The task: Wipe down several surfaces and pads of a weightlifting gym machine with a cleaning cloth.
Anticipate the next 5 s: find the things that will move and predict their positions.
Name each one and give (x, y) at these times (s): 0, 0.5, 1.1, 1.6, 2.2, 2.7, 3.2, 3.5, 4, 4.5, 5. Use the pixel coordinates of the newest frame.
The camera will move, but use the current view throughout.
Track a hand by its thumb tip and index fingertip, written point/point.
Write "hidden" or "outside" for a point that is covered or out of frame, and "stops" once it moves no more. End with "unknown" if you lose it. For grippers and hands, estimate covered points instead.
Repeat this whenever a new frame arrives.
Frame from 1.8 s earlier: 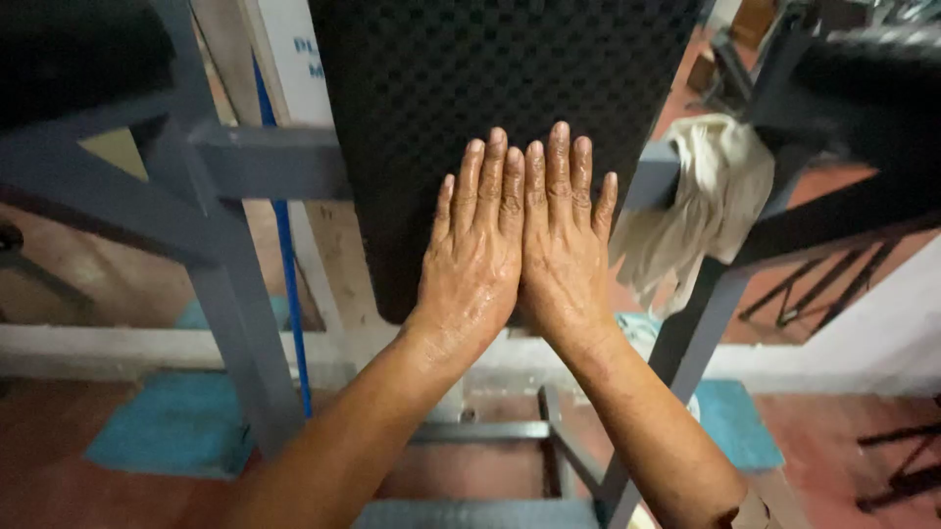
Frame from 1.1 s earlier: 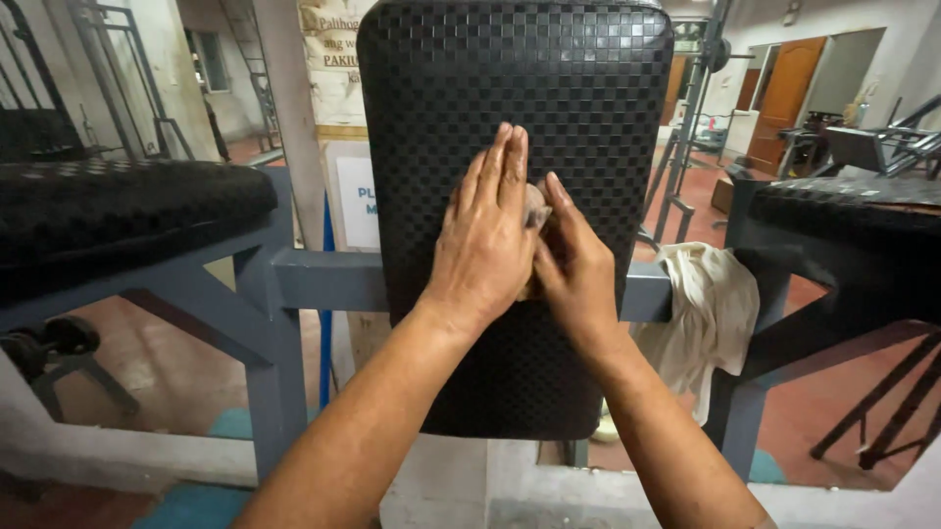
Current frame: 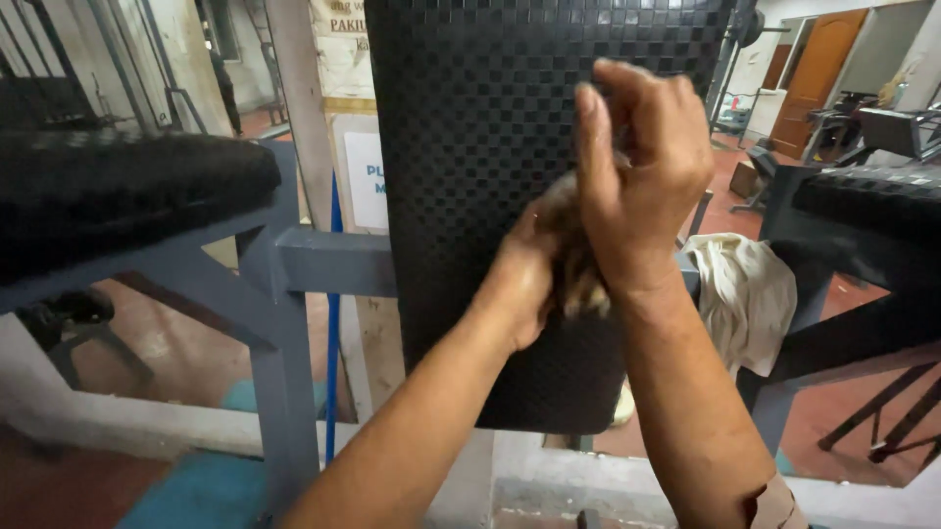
brown striped cleaning rag: (570, 242) (569, 149) (474, 130) (513, 164) (517, 204) (563, 183) (543, 96) (502, 63) outside (434, 19) (497, 53)
left hand: (581, 228)/(603, 206) (529, 162)/(549, 147) (505, 176)/(507, 133) (531, 216)/(531, 147) (519, 247)/(514, 185) (509, 192)/(477, 125) (504, 220)/(473, 143) (508, 216)/(481, 142) (483, 217)/(432, 138) (486, 211)/(435, 129) (501, 209)/(461, 125)
right hand: (590, 87)/(607, 70) (545, 162)/(557, 126) (481, 180)/(503, 139) (503, 208)/(519, 156) (511, 251)/(527, 206) (519, 228)/(545, 172) (513, 143)/(537, 78) (481, 112)/(492, 43) (409, 44)/outside (436, 72)/(418, 7) (478, 109)/(491, 33)

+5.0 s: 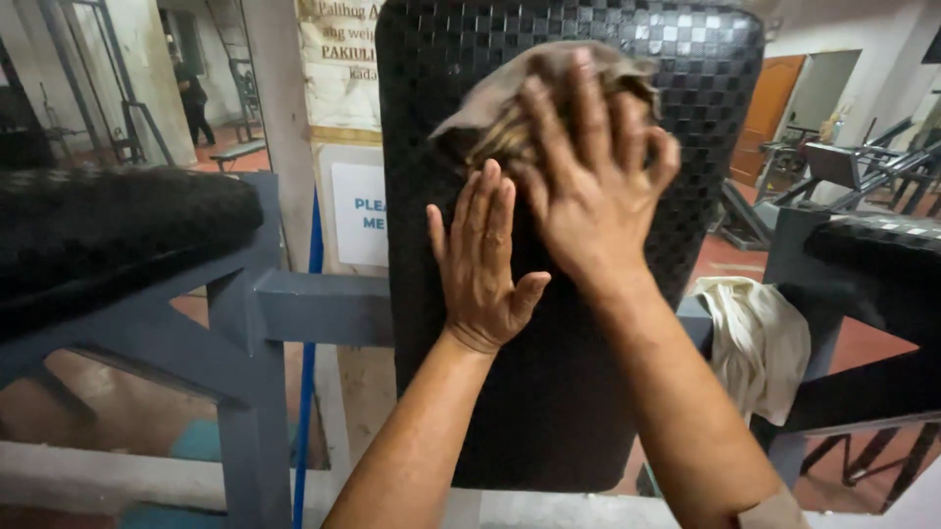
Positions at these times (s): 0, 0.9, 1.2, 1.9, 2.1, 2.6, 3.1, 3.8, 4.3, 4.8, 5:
brown striped cleaning rag: (541, 106) (682, 268) (682, 226) (642, 395) (646, 360) (564, 414) (466, 376) (433, 342) (385, 324) (372, 150) (380, 227)
left hand: (546, 273)/(502, 180) (656, 210)/(640, 136) (644, 216)/(666, 152) (650, 208)/(678, 161) (654, 256)/(671, 204) (495, 397)/(518, 369) (483, 475)/(462, 441) (487, 373)/(431, 325) (418, 333)/(361, 301) (389, 161)/(374, 135) (394, 241)/(370, 203)
right hand: (515, 160)/(537, 85) (650, 276)/(707, 246) (633, 267)/(677, 234) (599, 402)/(621, 380) (592, 385)/(638, 350) (543, 441)/(549, 413) (439, 406)/(439, 370) (493, 391)/(500, 359) (454, 384)/(469, 340) (418, 372)/(429, 319) (411, 376)/(421, 321)

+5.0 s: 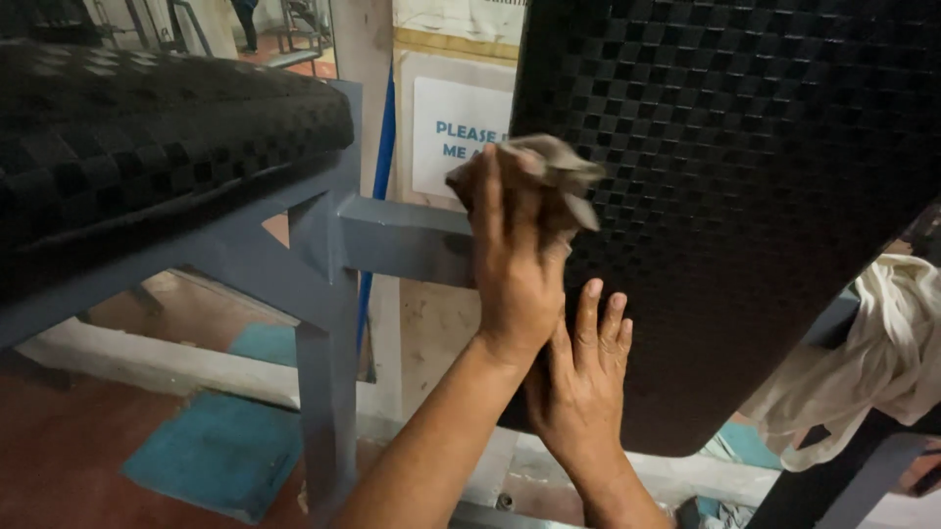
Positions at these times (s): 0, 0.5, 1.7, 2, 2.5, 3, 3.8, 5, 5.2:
brown striped cleaning rag: (529, 184) (534, 240) (515, 316) (517, 331) (491, 344) (600, 394) (842, 442) outside outside
left hand: (548, 203)/(517, 152) (543, 263)/(513, 211) (540, 333)/(519, 293) (542, 340)/(515, 304) (521, 357)/(505, 339) (618, 411)/(647, 388) (848, 480)/(908, 444) outside outside
right hand: (536, 358)/(558, 299) (579, 268)/(567, 237) (570, 294)/(582, 244) (551, 334)/(537, 299) (529, 352)/(514, 323) (663, 435)/(679, 400) (864, 496)/(907, 463) (886, 401)/(895, 380) (897, 371)/(904, 360)

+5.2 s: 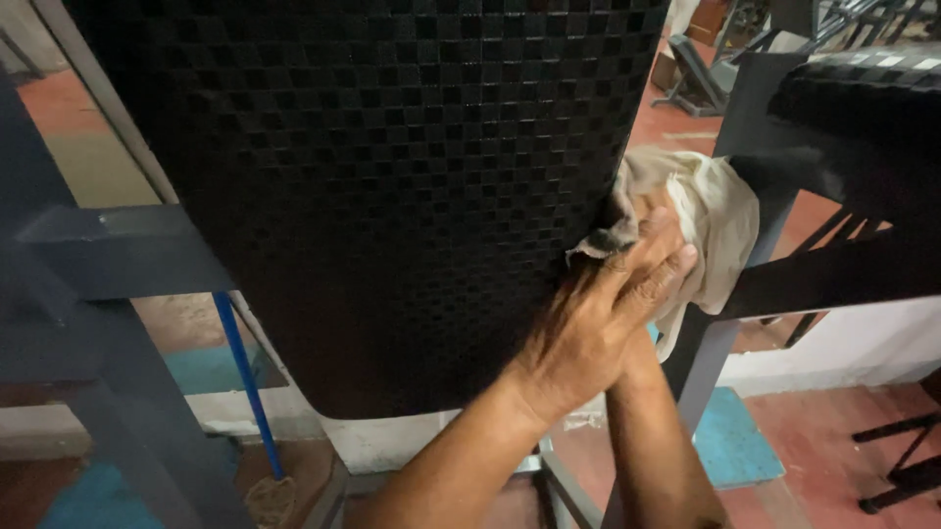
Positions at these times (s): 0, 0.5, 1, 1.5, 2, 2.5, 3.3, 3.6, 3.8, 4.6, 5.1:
brown striped cleaning rag: (620, 220) (662, 180) (634, 180) (638, 218) (647, 268) (658, 306) hidden hidden hidden hidden hidden
white cloth: (709, 232) (709, 232) (709, 232) (709, 232) (714, 178) (721, 261) (674, 349) (663, 346) (666, 327) (707, 401) (677, 356)
left hand: (647, 306)/(688, 257) (671, 314)/(695, 260) (645, 304)/(658, 245) (669, 301)/(633, 225) (628, 291)/(645, 260) (627, 311)/(641, 286) (635, 301)/(637, 263) (625, 295)/(623, 254) (627, 293)/(624, 250) (621, 335)/(617, 273) (608, 309)/(594, 270)
right hand: (557, 237)/(568, 225) (683, 180)/(690, 183) (631, 186)/(629, 168) (645, 230)/(640, 215) (699, 194)/(737, 163) (795, 258)/(753, 249) (674, 242)/(645, 227) (661, 215)/(658, 207) (643, 233)/(661, 202) (657, 306)/(639, 300) (625, 359)/(621, 319)

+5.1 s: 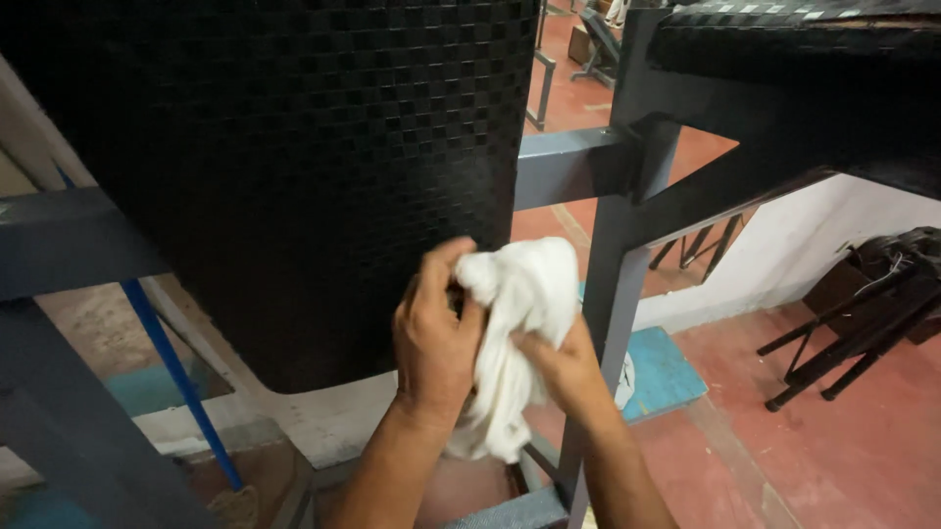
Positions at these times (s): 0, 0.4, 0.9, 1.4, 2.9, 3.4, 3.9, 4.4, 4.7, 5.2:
brown striped cleaning rag: hidden (501, 249) hidden hidden hidden hidden (608, 323) (598, 330) (595, 341) (589, 361)
white cloth: (518, 331) (514, 380) (596, 337) (617, 297) (648, 190) (657, 326) (637, 256) (634, 287) (671, 291) (663, 286)
left hand: (483, 285)/(468, 246) (510, 271)/(493, 228) (524, 329)/(531, 268) (562, 307)/(573, 256) (604, 300)/(617, 260) (616, 319)/(619, 231) (600, 254)/(579, 223) (583, 265)/(559, 235) (593, 296)/(575, 240) (613, 314)/(581, 240)
right hand: (520, 338)/(524, 299) (524, 377)/(539, 326) (622, 273)/(636, 240) (620, 282)/(650, 242) (639, 187)/(655, 128) (657, 271)/(652, 272) (650, 312)/(673, 285) (665, 311)/(687, 291) (737, 233)/(728, 237) (791, 186)/(743, 191)

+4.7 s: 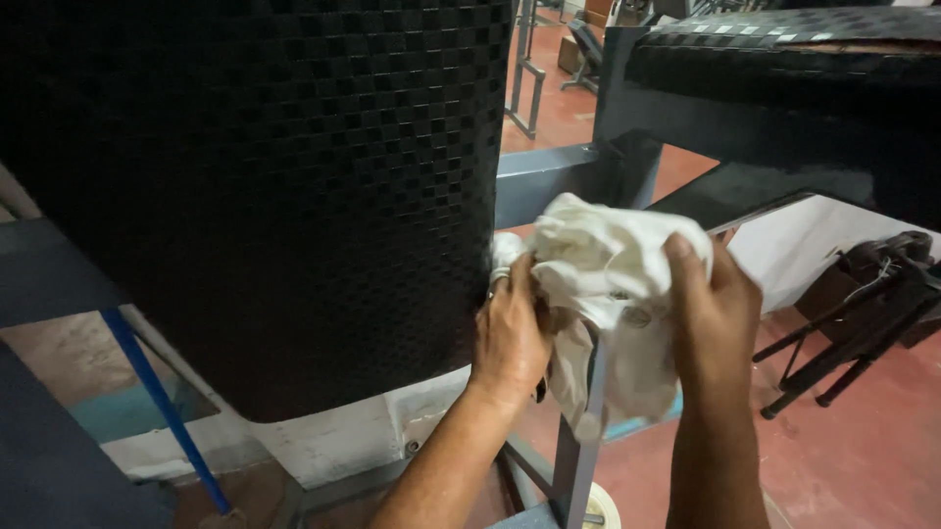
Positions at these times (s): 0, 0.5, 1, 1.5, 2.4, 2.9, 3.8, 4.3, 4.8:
brown striped cleaning rag: (552, 347) (548, 367) (544, 390) (569, 388) (537, 364) (516, 347) (325, 324) (234, 323) (118, 263)
white cloth: (617, 294) (610, 291) (641, 283) (564, 289) (590, 242) (443, 217) stops
left hand: (546, 303)/(525, 250) (566, 320)/(531, 251) (550, 329)/(547, 287) (574, 304)/(548, 277) (537, 297)/(524, 260) (514, 294)/(503, 262) (308, 347)/(303, 279) (201, 341)/(183, 304) (173, 293)/(128, 263)
right hand: (671, 236)/(664, 240) (713, 192)/(673, 198) (769, 188)/(710, 179) (563, 295)/(573, 241) (568, 147)/(564, 121) (536, 275)/(542, 229) (355, 351)/(349, 302) (269, 335)/(257, 314) (174, 256)/(139, 244)

